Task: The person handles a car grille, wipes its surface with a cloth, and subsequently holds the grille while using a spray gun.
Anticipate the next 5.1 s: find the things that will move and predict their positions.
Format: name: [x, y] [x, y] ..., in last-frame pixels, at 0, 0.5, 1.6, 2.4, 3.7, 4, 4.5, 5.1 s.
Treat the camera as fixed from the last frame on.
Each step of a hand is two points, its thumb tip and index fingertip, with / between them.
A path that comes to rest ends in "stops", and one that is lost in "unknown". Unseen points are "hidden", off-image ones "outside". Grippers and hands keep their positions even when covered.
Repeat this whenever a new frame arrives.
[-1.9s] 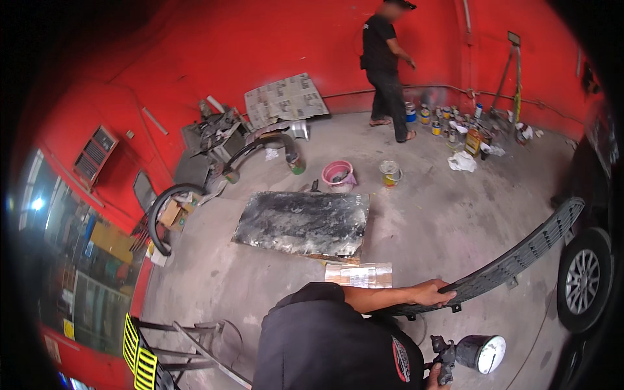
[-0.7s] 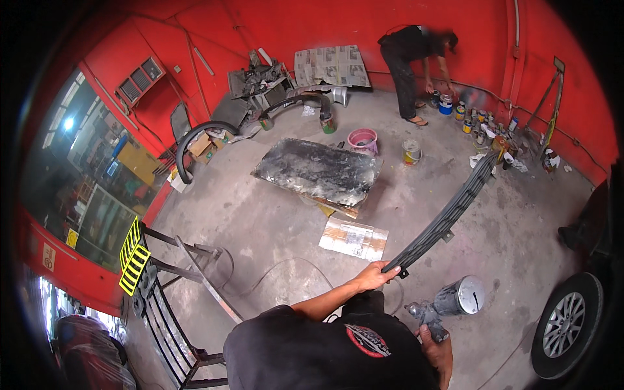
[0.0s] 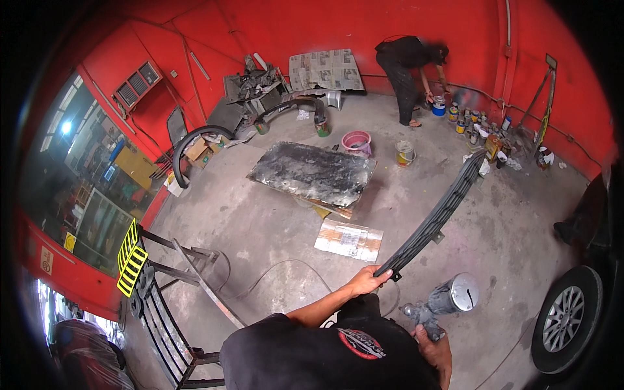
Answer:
left hand: [392, 272]/[390, 279] [393, 272]/[392, 278] [389, 274]/[388, 281] [387, 276]/[386, 282] [385, 277]/[385, 283] stops

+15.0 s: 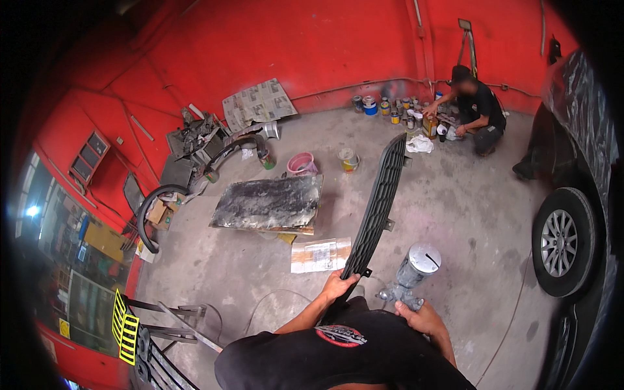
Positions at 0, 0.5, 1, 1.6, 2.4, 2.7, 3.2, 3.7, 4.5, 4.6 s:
black honeycomb car grille: [371, 228] [370, 229] [363, 229] [360, 228] [360, 236] [358, 239] [364, 254] [371, 251] [371, 239] [371, 241]
paint spray gun with metal cup: [409, 280] [412, 278] [411, 278] [408, 279] [397, 278] [407, 276] [469, 238] [413, 269] [404, 277] [401, 278]
left hand: [359, 275]/[354, 280] [357, 274]/[355, 276] [352, 271]/[350, 275] [351, 270]/[349, 276] [343, 256]/[341, 265] [342, 257]/[339, 269] [331, 278]/[326, 289] [345, 274]/[339, 277] [358, 266]/[353, 269] [358, 266]/[353, 271]
right hand: [399, 304]/[399, 310] [399, 304]/[400, 309] [398, 306]/[399, 309] [395, 306]/[397, 311] [390, 300]/[391, 309] [396, 302]/[396, 305] [450, 249]/[443, 261] [405, 288]/[403, 301] [394, 301]/[395, 310] [391, 302]/[393, 310]

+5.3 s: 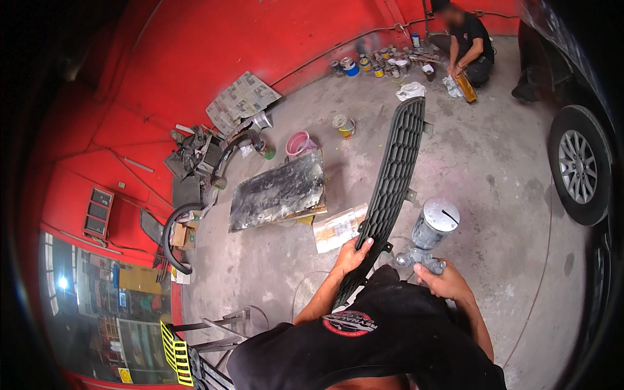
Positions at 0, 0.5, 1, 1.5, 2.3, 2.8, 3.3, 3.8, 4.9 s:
black honeycomb car grille: [382, 210] [381, 209] [341, 165] [294, 211] [296, 228] [282, 216] [277, 195] [279, 187] [290, 182]
paint spray gun with metal cup: [426, 238] [437, 229] [401, 241] [480, 234] [429, 215] [423, 211] [412, 198] [435, 232] [438, 230]
left hand: [372, 240]/[368, 245] [369, 240]/[368, 249] [338, 194]/[346, 204] [247, 227]/[259, 223] [259, 235]/[270, 234] [260, 234]/[274, 233] [283, 232]/[301, 233] [278, 217]/[295, 217] [289, 210]/[303, 212]
right hand: [416, 269]/[422, 280] [420, 258]/[424, 267] [395, 273]/[401, 270] [463, 245]/[458, 257] [413, 238]/[417, 243] [409, 233]/[416, 243] [394, 226]/[398, 234] [419, 257]/[423, 264] [423, 259]/[425, 262]

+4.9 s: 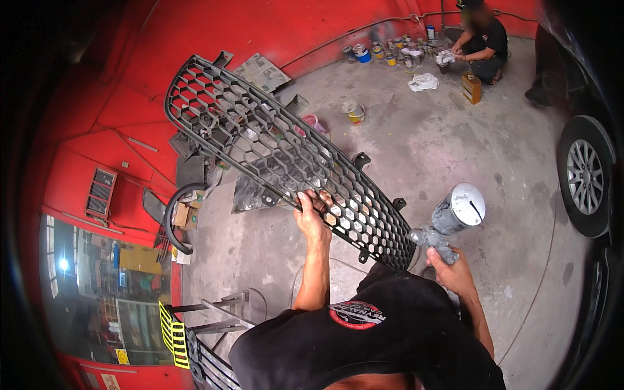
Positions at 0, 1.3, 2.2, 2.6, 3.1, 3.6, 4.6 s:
black honeycomb car grille: [300, 164] [298, 162] [304, 163] [319, 158] [337, 151] [389, 156] [417, 220]
paint spray gun with metal cup: [447, 223] [453, 236] [455, 230] [447, 229] [409, 211] [431, 215] [462, 232]
right hand: [430, 251]/[431, 254] [438, 260]/[439, 266] [438, 254]/[439, 263] [432, 255]/[432, 264] [399, 253]/[403, 245] [417, 244]/[418, 254] [444, 260]/[443, 273]

